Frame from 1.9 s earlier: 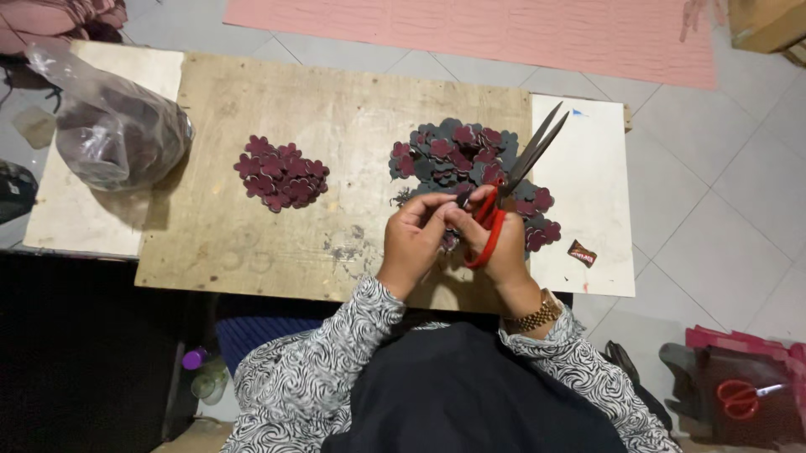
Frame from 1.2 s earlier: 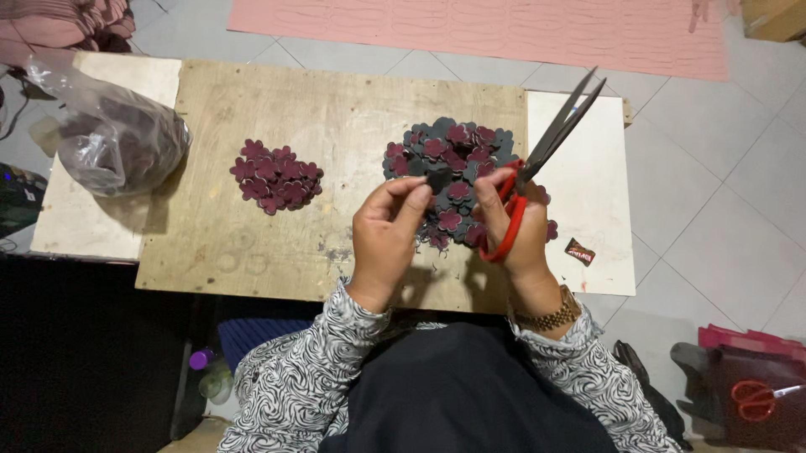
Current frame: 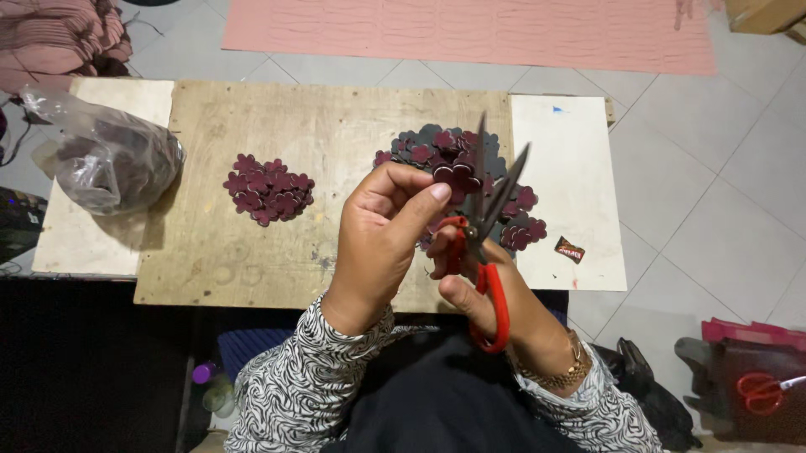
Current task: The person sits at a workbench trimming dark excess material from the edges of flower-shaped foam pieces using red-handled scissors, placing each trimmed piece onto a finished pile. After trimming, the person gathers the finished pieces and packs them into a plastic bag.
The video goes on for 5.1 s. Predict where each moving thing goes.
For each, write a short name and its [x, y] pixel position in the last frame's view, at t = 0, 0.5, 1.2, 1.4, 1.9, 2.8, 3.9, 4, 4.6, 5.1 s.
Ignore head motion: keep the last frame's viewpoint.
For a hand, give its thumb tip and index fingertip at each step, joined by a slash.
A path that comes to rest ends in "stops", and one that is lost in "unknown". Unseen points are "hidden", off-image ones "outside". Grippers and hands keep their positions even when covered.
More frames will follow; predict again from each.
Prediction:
maroon foam flower piece: [456, 181] [456, 194] [456, 194] [452, 193] [447, 196] [461, 207] [460, 207] [461, 210] stops
left hand: [437, 188]/[434, 186] [445, 205]/[435, 205] [446, 207]/[438, 208] [442, 206]/[435, 205] [441, 203]/[432, 201] [451, 210]/[450, 212] [451, 209]/[450, 212] [454, 211]/[450, 213] [455, 216]/[449, 225] [458, 215]/[454, 222]
right hand: [443, 285]/[435, 240] [444, 296]/[428, 251] [468, 286]/[444, 272] [466, 284]/[447, 274] [467, 280]/[454, 280] [477, 292]/[442, 278] [472, 285]/[437, 265] [474, 286]/[436, 262] [474, 287]/[436, 264] [475, 282]/[440, 272]

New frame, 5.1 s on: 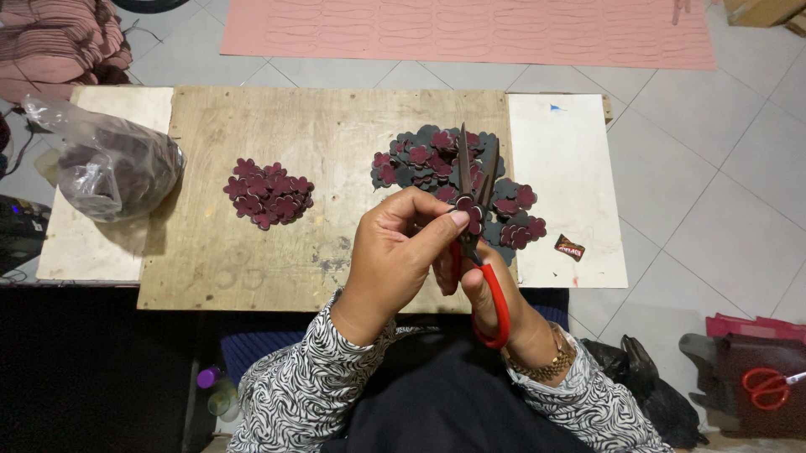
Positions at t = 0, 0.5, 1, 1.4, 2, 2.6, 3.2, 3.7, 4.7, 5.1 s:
maroon foam flower piece: [465, 214] [460, 215] [452, 215] [443, 211] [434, 204] [426, 199] stops
left hand: [458, 217]/[454, 224] [450, 215]/[447, 219] [444, 215]/[441, 216] [437, 209]/[432, 209] [432, 204]/[429, 194] [429, 204]/[425, 184] [439, 207]/[433, 192] [438, 205]/[427, 188] [433, 206]/[419, 182] [435, 206]/[418, 186]
right hand: [477, 284]/[442, 274] [484, 288]/[442, 269] [479, 285]/[452, 282] [469, 281]/[452, 281] [460, 273]/[452, 282] [459, 292]/[433, 277] [456, 285]/[440, 276] [460, 279]/[442, 278] [451, 288]/[435, 275] [456, 285]/[439, 280]

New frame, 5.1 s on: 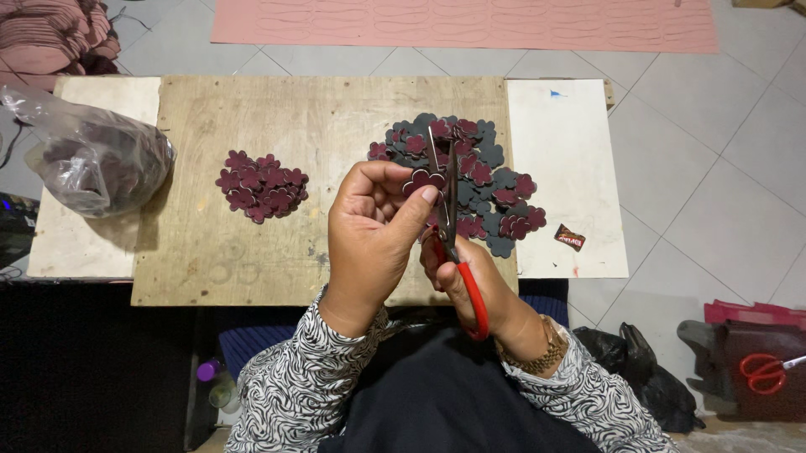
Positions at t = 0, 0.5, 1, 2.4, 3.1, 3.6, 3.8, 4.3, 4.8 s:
large red-handled scissors: [447, 235] [445, 237] [449, 239] [450, 241] [455, 241] [455, 242] [454, 242] [460, 244] [463, 243]
maroon foam flower piece: [424, 185] [421, 183] [427, 190] [431, 199] [439, 198] [441, 199] [440, 198] [452, 211] [457, 214]
left hand: [427, 194]/[410, 173] [421, 191]/[412, 174] [422, 200]/[404, 182] [430, 207]/[407, 184] [435, 204]/[424, 197] [433, 206]/[426, 199] [435, 204]/[425, 196] [445, 214]/[440, 205] [449, 215]/[443, 209]
right hand: [449, 275]/[433, 270] [447, 273]/[436, 276] [455, 284]/[436, 272] [461, 288]/[430, 269] [470, 289]/[431, 266] [466, 295]/[435, 272] [465, 293]/[437, 271] [468, 297]/[430, 270] [476, 293]/[430, 262]

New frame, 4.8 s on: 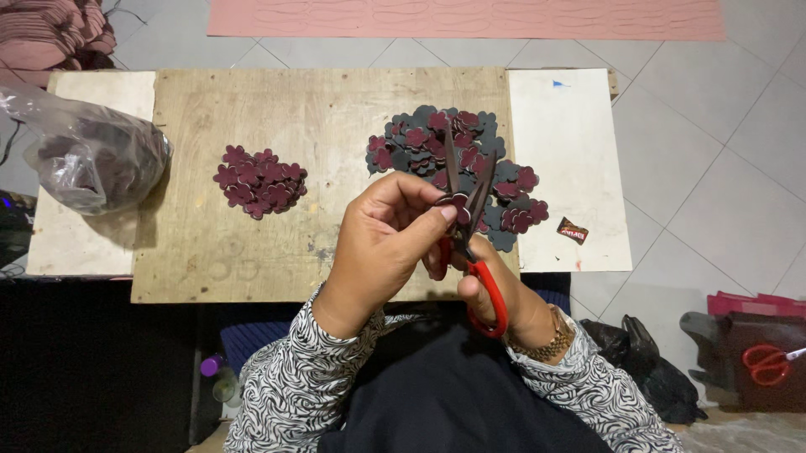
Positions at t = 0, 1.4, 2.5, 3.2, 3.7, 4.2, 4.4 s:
maroon foam flower piece: [453, 209] [453, 206] [431, 198] [437, 202] [431, 197] [428, 193] [426, 191]
left hand: [446, 209]/[440, 204] [446, 205]/[443, 207] [428, 197]/[423, 195] [434, 199]/[431, 198] [431, 196]/[430, 188] [429, 198]/[426, 182] [429, 198]/[425, 183]
right hand: [474, 286]/[428, 256] [474, 278]/[441, 261] [462, 281]/[431, 260] [454, 273]/[436, 257] [456, 269]/[445, 265] [455, 268]/[440, 262] [455, 283]/[432, 262]

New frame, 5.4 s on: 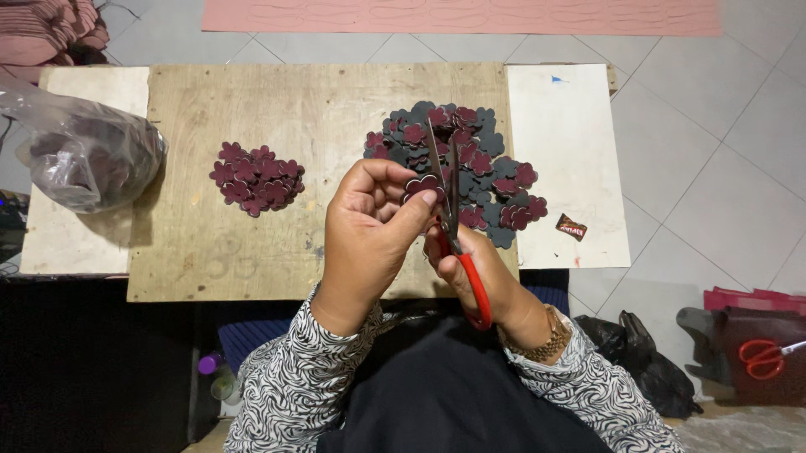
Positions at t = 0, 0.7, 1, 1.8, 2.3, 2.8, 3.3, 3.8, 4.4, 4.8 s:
left hand: [426, 194]/[413, 175] [423, 195]/[409, 178] [422, 192]/[413, 182] [414, 189]/[407, 174] [417, 197]/[400, 167] [422, 198]/[404, 167] [423, 198]/[405, 173] [421, 199]/[412, 181] [424, 204]/[406, 182] [425, 205]/[419, 199]
right hand: [447, 267]/[427, 250] [445, 269]/[425, 253] [448, 268]/[434, 261] [445, 267]/[438, 269] [453, 283]/[428, 267] [450, 288]/[421, 253] [457, 281]/[426, 256] [458, 289]/[426, 260] [458, 286]/[442, 266] [457, 293]/[425, 258]

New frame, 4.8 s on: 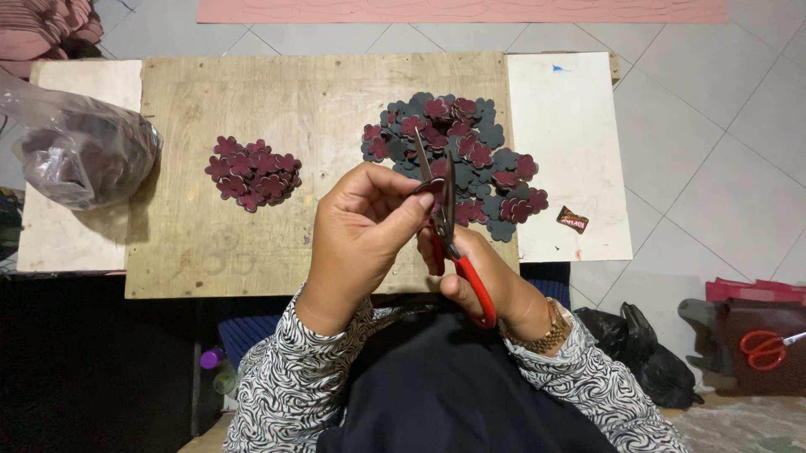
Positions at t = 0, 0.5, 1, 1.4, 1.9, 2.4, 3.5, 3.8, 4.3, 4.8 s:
large red-handled scissors: [446, 232] [452, 234] [455, 233] [455, 233] [457, 229] [458, 227] [451, 227] [452, 211] [449, 227] [457, 263]
maroon foam flower piece: [429, 190] [441, 194] [446, 199] [447, 201] [446, 206] [445, 203] [422, 194] [410, 184] [411, 192] [425, 204]
left hand: [421, 200]/[414, 193] [436, 203]/[429, 199] [435, 202]/[437, 199] [437, 203]/[441, 200] [442, 207]/[435, 213] [439, 203]/[434, 207] [417, 194]/[411, 192] [412, 194]/[408, 178] [413, 199]/[413, 181] [427, 212]/[414, 183]
right hand: [453, 289]/[422, 253] [462, 284]/[417, 257] [462, 284]/[425, 236] [464, 280]/[420, 246] [468, 277]/[436, 260] [471, 274]/[436, 258] [449, 263]/[443, 265] [449, 242]/[436, 249] [441, 278]/[424, 266] [456, 331]/[414, 268]

